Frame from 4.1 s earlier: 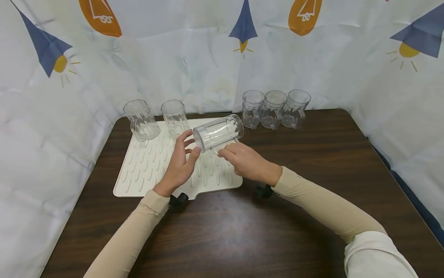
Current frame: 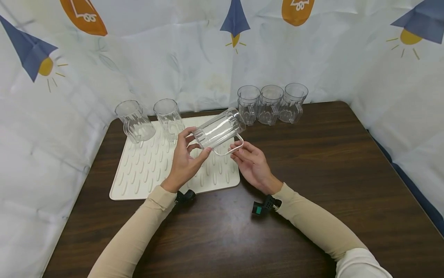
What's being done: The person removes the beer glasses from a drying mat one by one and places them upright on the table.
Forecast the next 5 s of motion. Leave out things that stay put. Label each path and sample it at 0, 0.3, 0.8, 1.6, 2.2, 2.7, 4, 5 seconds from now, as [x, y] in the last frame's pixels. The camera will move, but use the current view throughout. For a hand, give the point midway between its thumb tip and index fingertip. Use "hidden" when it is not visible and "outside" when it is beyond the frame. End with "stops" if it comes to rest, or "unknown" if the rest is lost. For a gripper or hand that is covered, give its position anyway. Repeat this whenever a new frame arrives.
clear beer mug with handle: [220, 130] [221, 130] [222, 129] [225, 126] [225, 125] [226, 122] [249, 112] [270, 120]
left hand: [195, 138] [196, 138] [197, 137] [198, 134] [198, 133] [192, 135] [148, 148] [128, 164]
right hand: [230, 147] [230, 146] [230, 144] [235, 142] [235, 139] [238, 135] [254, 129] [270, 140]

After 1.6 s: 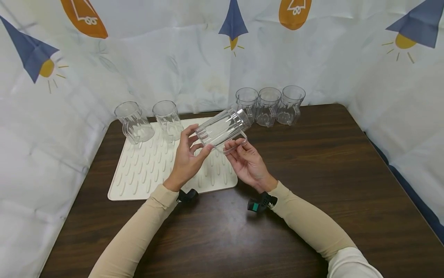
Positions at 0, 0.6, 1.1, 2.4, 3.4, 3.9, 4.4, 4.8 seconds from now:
clear beer mug with handle: [223, 127] [222, 126] [223, 123] [246, 113] [267, 122] [275, 127] [287, 128] [293, 130]
left hand: [196, 135] [196, 134] [190, 136] [147, 149] [127, 164] unknown
right hand: [232, 143] [233, 140] [235, 136] [251, 130] [267, 141] [275, 145] [286, 147] [291, 149]

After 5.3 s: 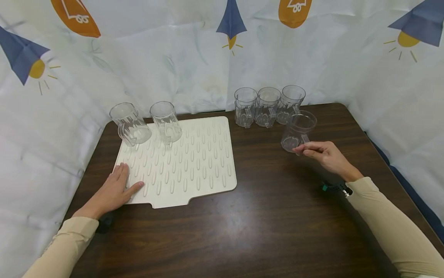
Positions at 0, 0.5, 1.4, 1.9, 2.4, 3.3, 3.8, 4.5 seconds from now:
right hand: [295, 151] [297, 150] [299, 148] [313, 140] [328, 120] [267, 121] [243, 121] [212, 128]

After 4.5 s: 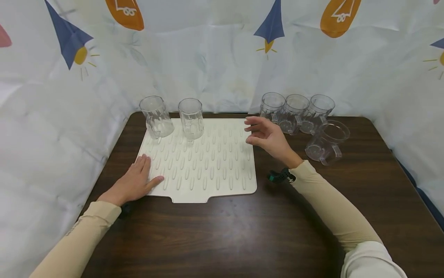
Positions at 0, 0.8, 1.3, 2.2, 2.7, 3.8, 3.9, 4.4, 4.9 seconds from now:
right hand: [240, 128] [215, 130] [202, 131] [184, 135] [179, 134] [179, 131] [180, 131] [181, 133] [185, 132]

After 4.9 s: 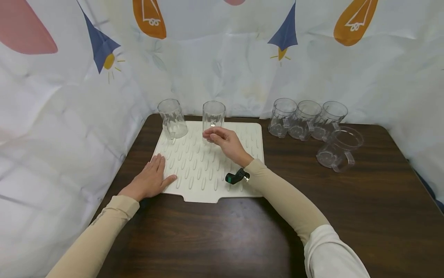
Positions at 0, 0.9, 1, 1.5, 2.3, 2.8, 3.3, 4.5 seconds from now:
clear beer mug with handle: [214, 120] [222, 119] [224, 119] [229, 119] [235, 117] [238, 118] [247, 123] [257, 134]
right hand: [199, 133] [208, 133] [209, 133] [216, 134] [226, 138] [231, 140] [239, 144] [255, 156]

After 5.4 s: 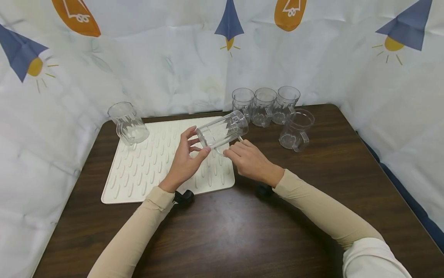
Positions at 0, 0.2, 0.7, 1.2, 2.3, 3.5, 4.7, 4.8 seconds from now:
clear beer mug with handle: [223, 130] [224, 132] [228, 134] [228, 134] [229, 132] [231, 131] [233, 129] [235, 128]
left hand: [195, 137] [199, 137] [205, 141] [204, 142] [205, 140] [207, 139] [208, 136] [207, 136]
right hand: [223, 154] [225, 156] [228, 159] [225, 159] [251, 143] [241, 149] [245, 147] [246, 145]

